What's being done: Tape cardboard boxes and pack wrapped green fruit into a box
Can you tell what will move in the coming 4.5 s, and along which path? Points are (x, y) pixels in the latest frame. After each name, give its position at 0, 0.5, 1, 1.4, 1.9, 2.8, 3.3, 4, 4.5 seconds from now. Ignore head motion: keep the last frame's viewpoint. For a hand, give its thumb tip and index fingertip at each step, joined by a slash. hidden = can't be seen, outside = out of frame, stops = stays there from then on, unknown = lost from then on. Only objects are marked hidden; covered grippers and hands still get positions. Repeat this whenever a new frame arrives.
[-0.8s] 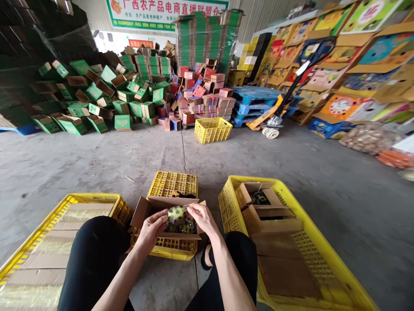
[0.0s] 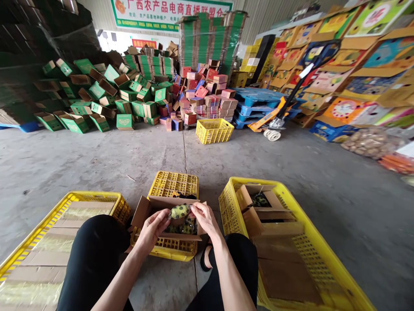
left hand: (165, 212)/(168, 210) (170, 217)/(169, 212) (168, 212)/(165, 216) (171, 211)/(168, 214) (173, 214)/(174, 206) (175, 219)/(174, 208) (173, 215)/(172, 211) (169, 232)/(170, 227) (169, 223)/(168, 222)
right hand: (190, 205)/(191, 213) (190, 205)/(191, 212) (190, 205)/(191, 212) (181, 222)/(181, 202) (181, 216)/(181, 205) (188, 207)/(187, 201) (183, 219)/(182, 204) (183, 212)/(180, 212) (187, 211)/(181, 207)

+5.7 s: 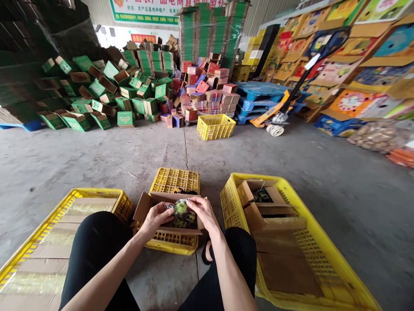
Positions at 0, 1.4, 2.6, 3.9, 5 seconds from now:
left hand: (174, 209)/(173, 207) (174, 206)/(173, 201) (171, 205)/(173, 204) (169, 206)/(170, 203) (172, 209)/(168, 196)

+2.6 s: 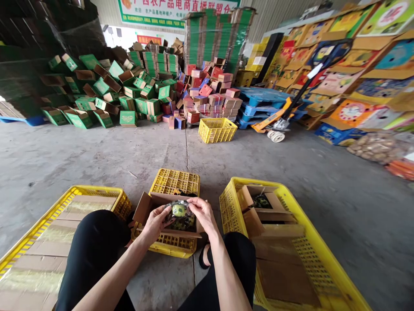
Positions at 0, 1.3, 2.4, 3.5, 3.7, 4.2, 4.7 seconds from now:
green fruit in dotted plastic wrapper: hidden hidden hidden hidden (163, 218) (174, 213) (177, 209)
left hand: (172, 207)/(173, 205) (170, 207)/(170, 204) (173, 211)/(169, 197) (171, 205)/(170, 201) (166, 212)/(164, 211) (166, 207)/(165, 205) (164, 205)/(163, 208)
right hand: (189, 204)/(187, 203) (185, 208)/(183, 202) (185, 206)/(183, 198) (186, 215)/(183, 213) (185, 213)/(184, 213) (182, 208)/(183, 207) (188, 206)/(190, 206)

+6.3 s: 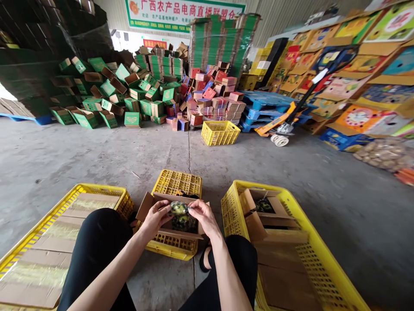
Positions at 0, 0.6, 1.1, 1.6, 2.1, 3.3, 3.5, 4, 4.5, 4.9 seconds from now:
green fruit in dotted plastic wrapper: (179, 209) (178, 208) (180, 211) (180, 211) (176, 209) (178, 212) (183, 214) (181, 219) (181, 219) hidden
green fruit in dotted plastic wrapper: hidden hidden hidden hidden hidden hidden hidden hidden (163, 206) (174, 208)
left hand: (172, 205)/(168, 203) (171, 206)/(166, 196) (174, 207)/(176, 204) (175, 211)/(176, 203) (175, 213)/(173, 201) (173, 212)/(171, 201) (163, 206)/(162, 197) (170, 209)/(168, 204) (157, 202)/(158, 198) (166, 203)/(164, 201)
right hand: (189, 209)/(192, 209) (187, 208)/(186, 205) (192, 204)/(189, 199) (188, 206)/(190, 207) (193, 201)/(187, 198) (186, 208)/(184, 205) (190, 210)/(188, 209) (189, 214)/(182, 209) (184, 208)/(182, 206) (186, 209)/(184, 205)

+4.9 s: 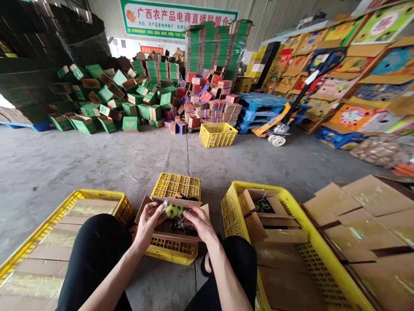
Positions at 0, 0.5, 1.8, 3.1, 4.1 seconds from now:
left hand: (164, 206)/(163, 203) (164, 207)/(163, 212) (166, 209)/(162, 213) (169, 212)/(171, 208) (170, 213)/(169, 209)

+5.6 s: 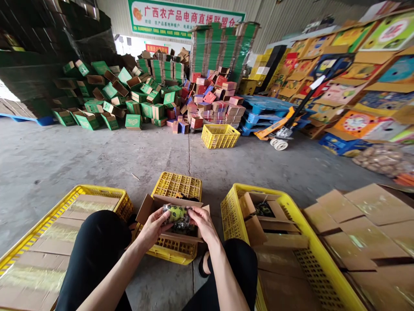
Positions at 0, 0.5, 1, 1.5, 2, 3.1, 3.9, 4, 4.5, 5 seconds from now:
left hand: (170, 211)/(172, 206) (167, 208)/(169, 207) (167, 206)/(169, 206) (168, 209)/(171, 208) (167, 208)/(169, 208) (174, 220)/(168, 200) (170, 212)/(171, 206) (169, 213)/(170, 205) stops

